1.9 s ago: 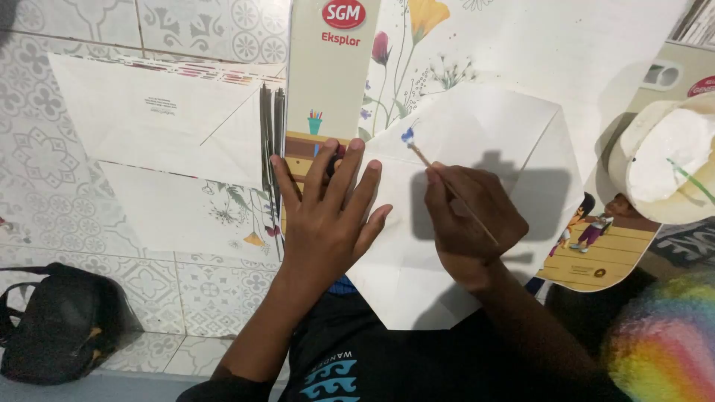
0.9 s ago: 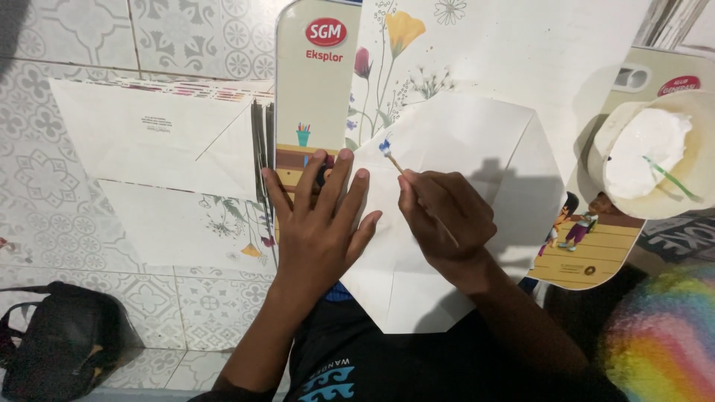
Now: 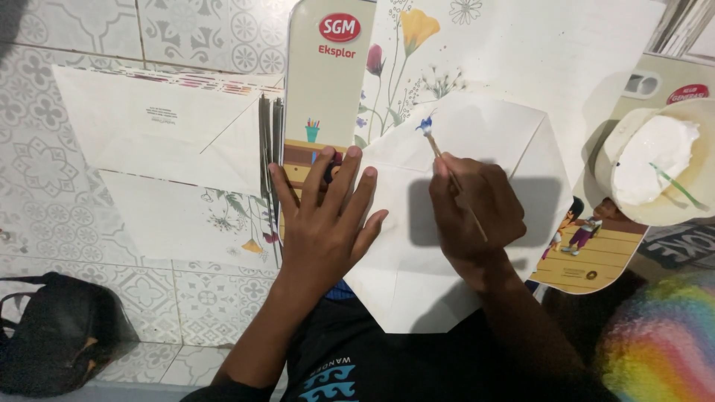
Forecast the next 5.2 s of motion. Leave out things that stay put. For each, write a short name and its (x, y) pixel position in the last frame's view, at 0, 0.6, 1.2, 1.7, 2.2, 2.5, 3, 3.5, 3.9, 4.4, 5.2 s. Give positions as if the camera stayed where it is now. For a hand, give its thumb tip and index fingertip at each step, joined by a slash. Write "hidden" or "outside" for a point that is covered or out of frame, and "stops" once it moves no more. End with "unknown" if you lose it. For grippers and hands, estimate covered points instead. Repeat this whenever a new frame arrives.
wooden glue brush with blue bristles: (455, 180) (446, 181) (445, 184) (448, 185) (449, 186) (446, 183) (449, 177) (450, 174) (451, 182) (430, 195) (408, 208)
right hand: (440, 162)/(442, 166) (432, 165)/(433, 168) (435, 163)/(435, 166) (436, 165)/(439, 164) (437, 168)/(438, 166) (433, 164)/(432, 164) (437, 161)/(437, 158) (440, 158)/(441, 155) (437, 163)/(437, 166) (416, 182)/(410, 178) (392, 198)/(393, 191)

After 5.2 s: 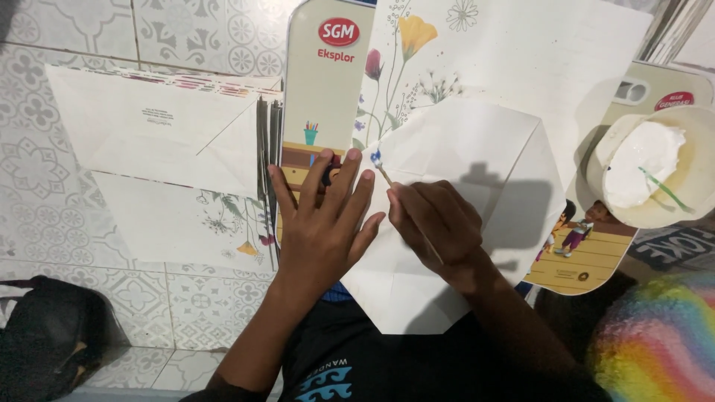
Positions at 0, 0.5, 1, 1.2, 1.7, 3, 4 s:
wooden glue brush with blue bristles: (408, 208) (425, 199) (445, 186) (432, 194) (456, 179) (465, 172) (459, 177)
right hand: (392, 198)/(392, 192) (409, 185)/(413, 181) (430, 168)/(432, 167) (415, 176)/(420, 174) (442, 161)/(445, 163) (453, 154)/(455, 155) (444, 161)/(444, 164)

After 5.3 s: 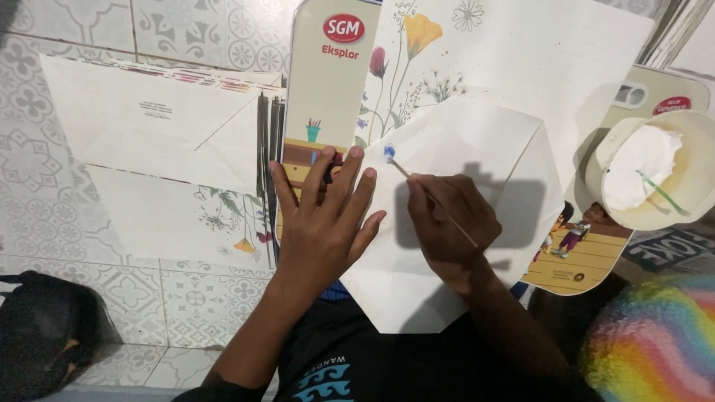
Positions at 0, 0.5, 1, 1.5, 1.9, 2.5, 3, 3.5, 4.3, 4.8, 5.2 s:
wooden glue brush with blue bristles: (431, 198) (422, 199) (432, 192) (453, 180) (446, 182) (456, 180) (476, 175) (451, 181) (454, 187) (431, 198) (431, 208)
right hand: (413, 180)/(420, 179) (403, 184)/(408, 183) (409, 179)/(414, 177) (439, 162)/(438, 166) (429, 165)/(430, 170) (438, 162)/(440, 165) (464, 155)/(460, 158) (437, 164)/(435, 167) (439, 168)/(439, 168) (415, 177)/(419, 177) (410, 189)/(416, 187)

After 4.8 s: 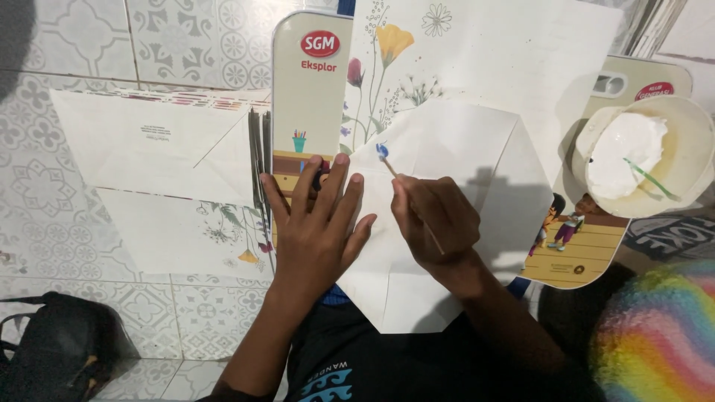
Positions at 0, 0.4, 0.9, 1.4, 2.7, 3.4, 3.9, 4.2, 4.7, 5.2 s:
wooden glue brush with blue bristles: (411, 200) (410, 208) (698, 206) (707, 206) (644, 202) stops
white floral paper bag: (446, 153) (446, 153) (446, 153) (446, 153) (457, 153) (456, 164) (452, 169) (449, 169) (448, 168) (437, 166)
left hand: (374, 216)/(359, 176) (375, 215)/(360, 176) (369, 213)/(353, 173) (373, 206)/(354, 168) (374, 218)/(356, 152) (372, 221)/(348, 167) (364, 195)/(358, 161) (358, 193)/(349, 171) (361, 201)/(350, 163) (351, 198)/(342, 173)
right hand: (399, 181)/(401, 180) (395, 193)/(399, 190) outside/(696, 220) (705, 204)/outside (637, 232)/(681, 219) (565, 160)/(549, 128) (541, 214)/(541, 133) (542, 239)/(553, 148) (515, 254)/(563, 177) (517, 222)/(555, 157)

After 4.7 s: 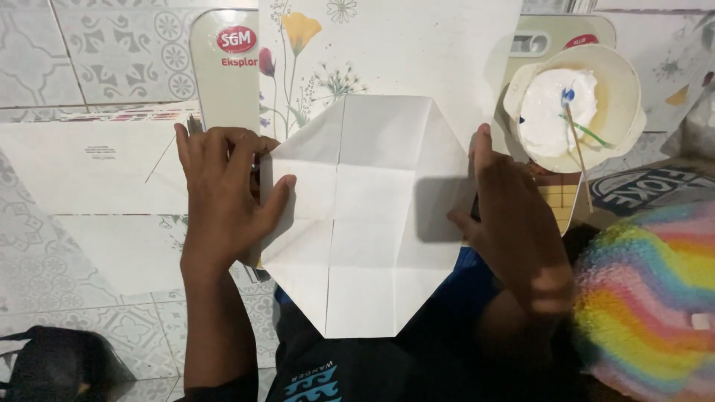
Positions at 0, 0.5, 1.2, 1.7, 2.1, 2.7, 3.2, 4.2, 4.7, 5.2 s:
white floral paper bag: (377, 140) (366, 138) (365, 128) (367, 127) (366, 129) (357, 106) (358, 92) stops
left hand: (292, 180)/(274, 145) (279, 179)/(265, 155) (280, 168)/(267, 151) (271, 185)/(271, 163) (279, 193)/(275, 159) (310, 173)/(285, 123) (307, 151)/(270, 103) (365, 161)/(359, 106) (374, 167)/(389, 115) (391, 161)/(390, 107)
right hand: (453, 216)/(478, 131) (450, 184)/(470, 113) (454, 180)/(441, 157) (401, 184)/(402, 164) (326, 224)/(305, 176) (324, 212)/(310, 156) (325, 223)/(327, 163) (348, 199)/(372, 133) (384, 168)/(450, 100) (365, 200)/(424, 126)

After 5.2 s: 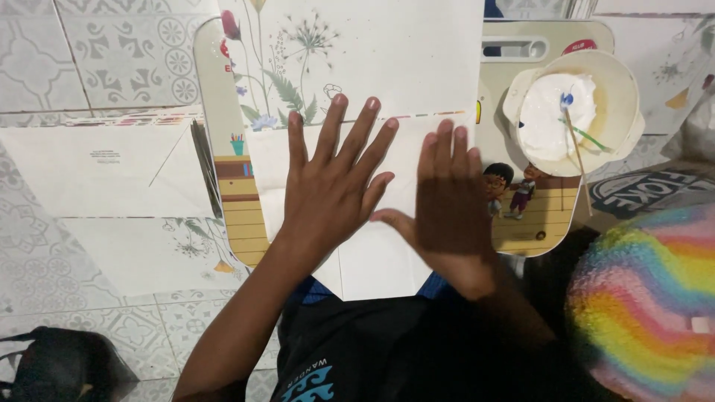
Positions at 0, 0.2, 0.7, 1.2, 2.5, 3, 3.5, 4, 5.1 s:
left hand: (394, 174)/(393, 120) (393, 174)/(391, 120) (401, 177)/(390, 119) (400, 185)/(416, 141) (403, 177)/(423, 137) (405, 180)/(424, 135) (409, 184)/(424, 138) (364, 172)/(352, 111) (298, 147)/(266, 94)
right hand: (368, 211)/(427, 139) (378, 215)/(432, 137) (354, 272)/(396, 193) (367, 227)/(425, 150) (342, 268)/(394, 184) (367, 208)/(440, 135) (382, 177)/(458, 111) (359, 204)/(415, 122) (322, 237)/(310, 163)

